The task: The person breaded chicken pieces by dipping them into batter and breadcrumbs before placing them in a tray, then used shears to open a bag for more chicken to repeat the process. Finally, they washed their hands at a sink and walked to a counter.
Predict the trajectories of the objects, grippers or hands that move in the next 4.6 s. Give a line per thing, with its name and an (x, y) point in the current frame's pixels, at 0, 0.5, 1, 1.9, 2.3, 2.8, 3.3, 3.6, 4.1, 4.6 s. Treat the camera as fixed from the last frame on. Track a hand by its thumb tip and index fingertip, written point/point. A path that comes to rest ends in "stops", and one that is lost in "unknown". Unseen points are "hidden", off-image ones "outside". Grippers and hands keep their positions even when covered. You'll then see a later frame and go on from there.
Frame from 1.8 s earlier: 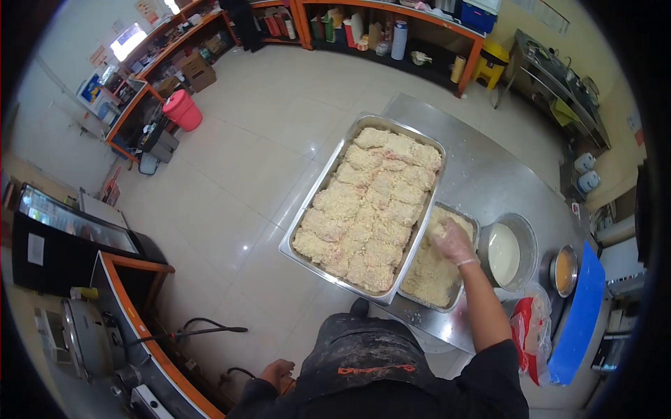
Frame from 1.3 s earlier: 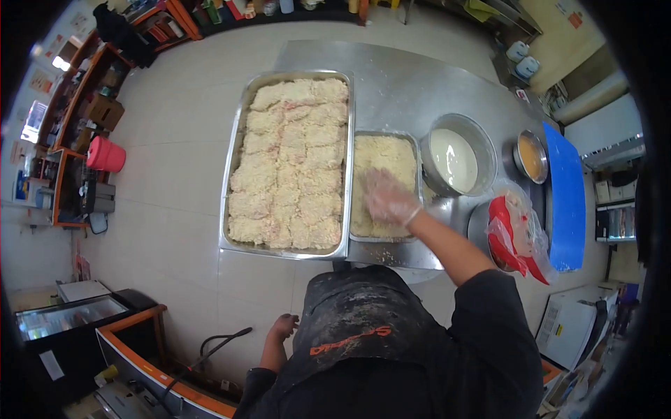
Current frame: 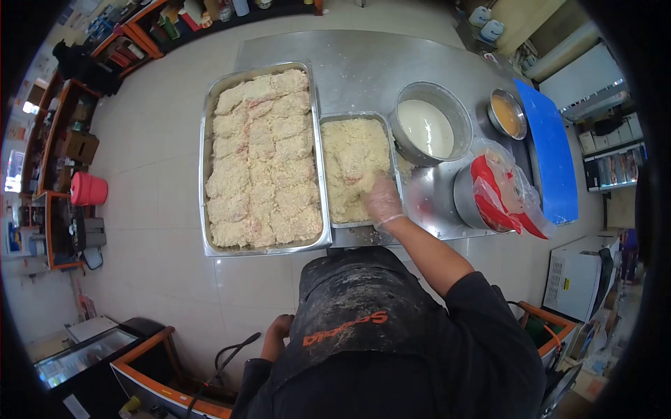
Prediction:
small metal tray of breadcrumbs: (359, 171) (359, 171) (359, 171) (380, 244) (362, 306) (309, 280) (310, 284) (312, 307) (336, 324) (391, 267)
chicken piece: (353, 162) hidden hidden hidden hidden hidden hidden hidden (339, 322) (391, 264)
left hand: (298, 325)/(296, 322) (297, 290)/(300, 293) (359, 253)/(353, 255) (369, 294)/(363, 284) (351, 351)/(349, 342) (299, 317)/(301, 310) (291, 314)/(293, 307) (295, 339)/(296, 331) (314, 362)/(312, 350) (358, 310)/(357, 297)
right hand: (359, 194)/(374, 174) (342, 188)/(351, 159) (351, 176)/(352, 149) (407, 187)/(423, 158) (353, 142)/(368, 110) (324, 170)/(319, 158) (308, 301)/(303, 279) (327, 310)/(326, 300) (350, 336)/(355, 317) (400, 274)/(393, 246)

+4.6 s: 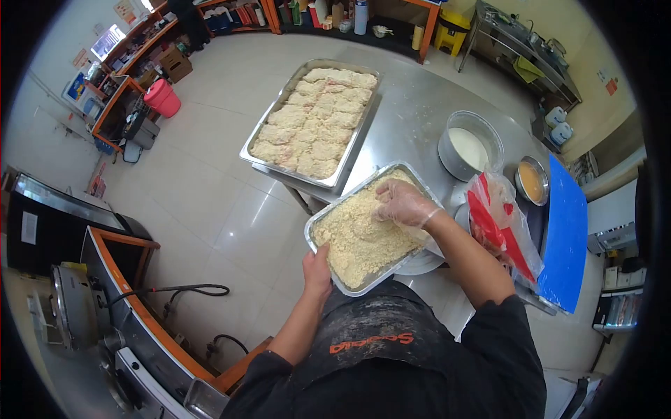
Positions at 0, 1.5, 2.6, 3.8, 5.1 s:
small metal tray of breadcrumbs: (372, 228) (396, 163) stops
chicken piece: (373, 222) (294, 101) hidden hidden hidden
empty red and clear plastic bag: (501, 225) (501, 225) (498, 232) (518, 222) (533, 223)
left hand: (326, 246)/(331, 239) (265, 241)/(257, 252) (288, 277)/(285, 272) (564, 249)/(578, 220) (566, 213)/(558, 206)
right hand: (375, 216)/(379, 197) (299, 100)/(308, 100) (543, 240)/(537, 237) (553, 226)/(550, 233) (520, 207)/(518, 196)

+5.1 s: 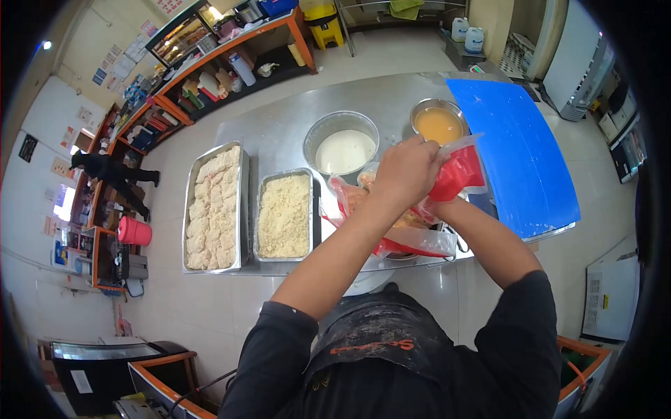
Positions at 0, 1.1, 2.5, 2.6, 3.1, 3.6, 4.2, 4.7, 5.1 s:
chicken piece: hidden hidden (388, 223) (390, 224) (391, 222) (365, 157) (325, 151) (325, 136) (349, 145)
left hand: (445, 160)/(429, 160) (389, 190)/(381, 160) (315, 327)/(310, 336) (315, 331)/(309, 339) (306, 344)/(302, 349) (293, 354)/(291, 350) (272, 356)/(274, 362) (279, 349)/(280, 354) (272, 348)/(277, 352)
right hand: (398, 186)/(392, 175) (412, 171)/(416, 176) (389, 220)/(404, 220) (394, 215)/(407, 214) (401, 223)/(411, 218) (375, 156)/(377, 157) (330, 152)/(338, 151) (335, 128)/(345, 125) (353, 138)/(362, 132)

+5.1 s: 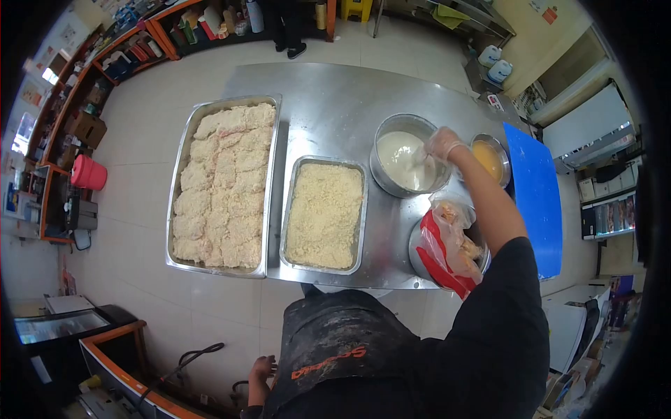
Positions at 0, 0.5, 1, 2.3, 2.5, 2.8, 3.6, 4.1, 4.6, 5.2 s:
chicken piece: (419, 157) (412, 158) (421, 157) (326, 201) (314, 203) stops
left hand: (275, 355)/(277, 356) (260, 341)/(261, 344) (244, 343)/(245, 347) (248, 348)/(250, 353) (252, 349)/(252, 355) (258, 308)/(258, 313) (287, 250)/(302, 258) (289, 248)/(303, 257) (289, 249)/(302, 260) (285, 247)/(296, 257)
right hand: (426, 151)/(433, 148) (420, 143)/(437, 138) (436, 139)/(446, 139) (351, 199)/(344, 172) (337, 192)/(330, 173) (318, 226)/(320, 205) (303, 180)/(300, 175) (309, 220)/(320, 194) (301, 195)/(321, 169) (316, 226)/(333, 201)

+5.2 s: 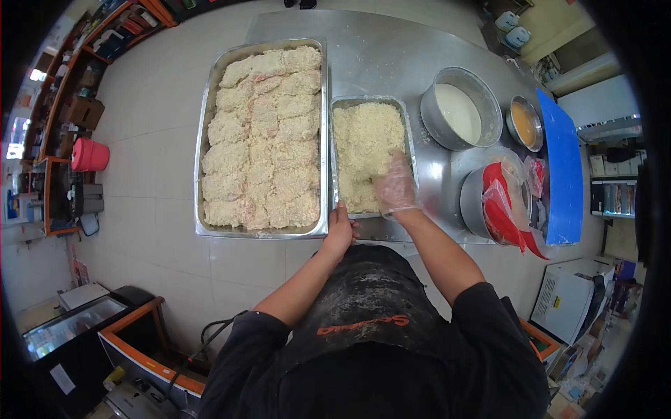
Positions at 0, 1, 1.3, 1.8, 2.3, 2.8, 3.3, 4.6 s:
chicken piece: (375, 152) (375, 152) (375, 152) (375, 152) hidden hidden hidden (335, 137)
left hand: (341, 201)/(349, 212) (342, 200)/(347, 211) (341, 200)/(349, 212) (343, 200)/(347, 210) (342, 199)/(346, 209) (342, 199)/(347, 210) (342, 202)/(347, 209) (268, 281)/(269, 291)
right hand: (374, 177)/(392, 151) (382, 133)/(386, 127) (378, 135)/(381, 127) (374, 194)/(377, 173) (375, 156)/(386, 136) (349, 159)/(369, 126) (368, 166)/(370, 146) (343, 142)/(341, 132)

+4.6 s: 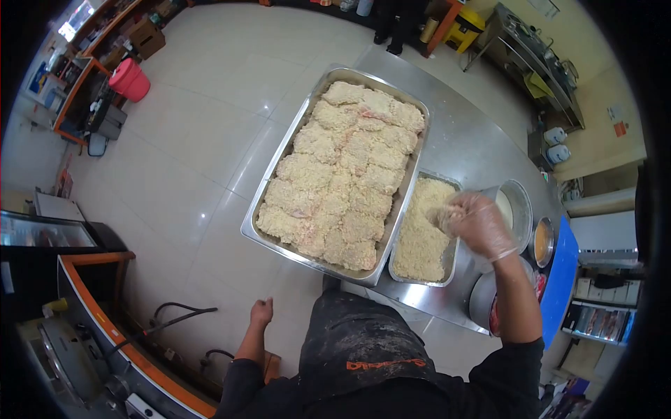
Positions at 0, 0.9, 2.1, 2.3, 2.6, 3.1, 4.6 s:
chicken piece: (442, 217) (318, 117) hidden hidden hidden hidden hidden
empty red and clear plastic bag: (535, 288) (535, 288) (535, 288) (535, 289) (536, 278) (585, 335) hidden
left hand: (270, 298)/(265, 306) (278, 330)/(276, 336) (335, 319)/(329, 320) (362, 347)/(354, 347) (398, 350)/(390, 350) (451, 335)/(444, 335) (400, 397)/(393, 404)
right hand: (448, 225)/(447, 215) (310, 141)/(314, 112) (525, 325)/(527, 324) (525, 303)/(513, 300) (534, 276)/(529, 272) (581, 338)/(586, 331) (559, 334)/(557, 329)

